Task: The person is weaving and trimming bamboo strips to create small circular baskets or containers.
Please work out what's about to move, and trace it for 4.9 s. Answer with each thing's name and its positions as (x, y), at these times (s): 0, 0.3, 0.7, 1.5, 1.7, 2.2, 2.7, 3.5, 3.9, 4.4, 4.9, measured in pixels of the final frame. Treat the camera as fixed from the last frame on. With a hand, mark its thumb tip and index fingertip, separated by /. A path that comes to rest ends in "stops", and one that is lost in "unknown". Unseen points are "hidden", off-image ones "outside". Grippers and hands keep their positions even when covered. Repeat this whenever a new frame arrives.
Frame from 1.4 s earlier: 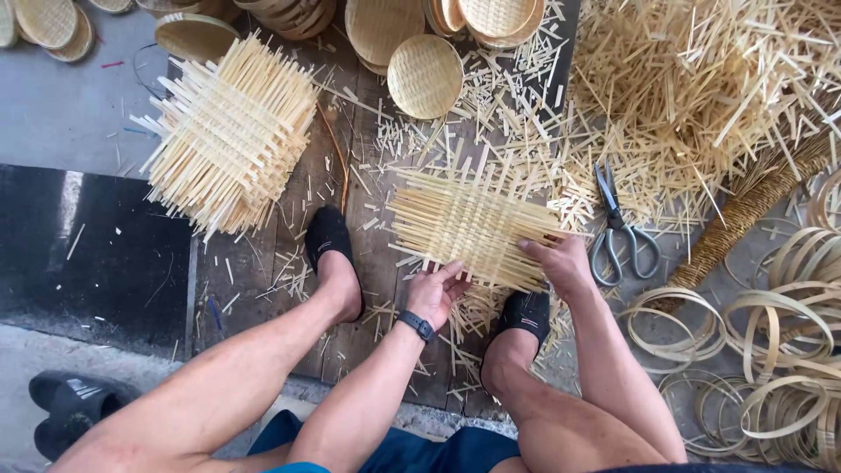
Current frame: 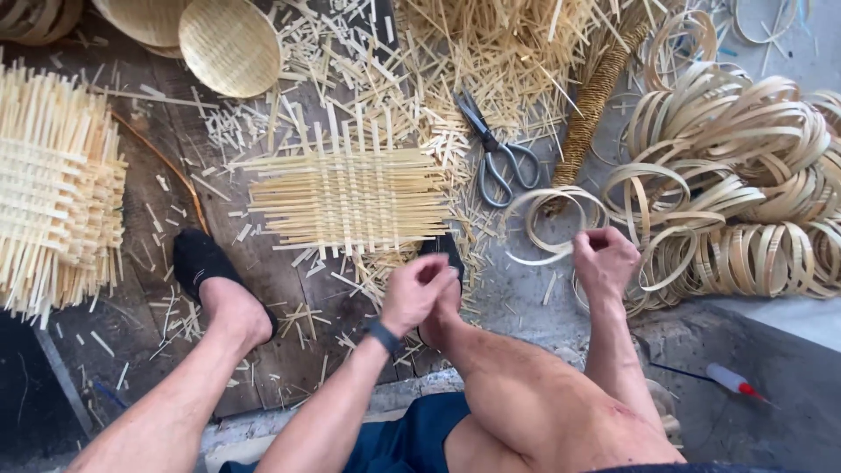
woven bamboo mat: (352, 197) (352, 197) (352, 197) (352, 197) (352, 197) (352, 197) (352, 197) (352, 197) (352, 197) (352, 197) (375, 217)
thin bamboo ring: (549, 226) (497, 239) (445, 269) (391, 223) (401, 237) (378, 229) (359, 216) (362, 202) (364, 206) (362, 214) (375, 224)
left hand: (453, 275)/(448, 258) (455, 248)/(495, 239) (429, 234)/(438, 218) (348, 186)/(378, 198) (353, 190)/(372, 203) (333, 192)/(347, 211) (328, 195)/(326, 187) (335, 196)/(328, 193) (333, 202)/(325, 198) (336, 200)/(326, 201) (379, 172)/(378, 170)
right hand: (581, 232)/(583, 233) (529, 224)/(529, 228) (456, 219)/(457, 207) (449, 194)/(435, 196) (468, 193)/(453, 219) (448, 190)/(435, 206) (413, 189)/(423, 175) (408, 190)/(413, 182) (408, 194)/(417, 186) (410, 199)/(415, 189) (373, 239)/(372, 259)

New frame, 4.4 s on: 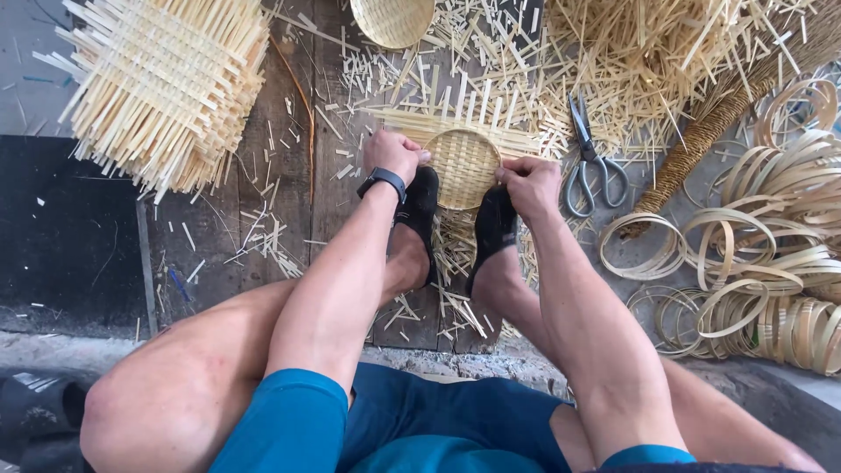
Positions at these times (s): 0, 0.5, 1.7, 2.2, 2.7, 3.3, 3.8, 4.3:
woven bamboo mat: (461, 168) (474, 174) (466, 175) (458, 171) (489, 142) (475, 167) (492, 166) (505, 160)
thin bamboo ring: (461, 168) (474, 179) (465, 181) (457, 175) (463, 171) (470, 166) (484, 161) (502, 160)
large metal scissors: (589, 156) (589, 156) (589, 156) (589, 156) (589, 156) (598, 181) (641, 139) (560, 199)
small grey stone: hidden hidden hidden hidden hidden (473, 164) (482, 154) (503, 158)
left hand: (426, 155)/(417, 153) (482, 134)/(481, 133) (469, 135)/(459, 130) (437, 139)/(435, 137) (469, 167)/(477, 157) (480, 184)/(462, 136) (482, 180)/(509, 145) (508, 180)/(497, 132)
right hand: (500, 169)/(505, 162) (452, 200)/(446, 219) (509, 114)/(490, 118) (462, 126)/(473, 134) (680, 180)/(682, 180) (594, 218)/(595, 206) (620, 168)/(631, 171) (552, 225)/(580, 209)

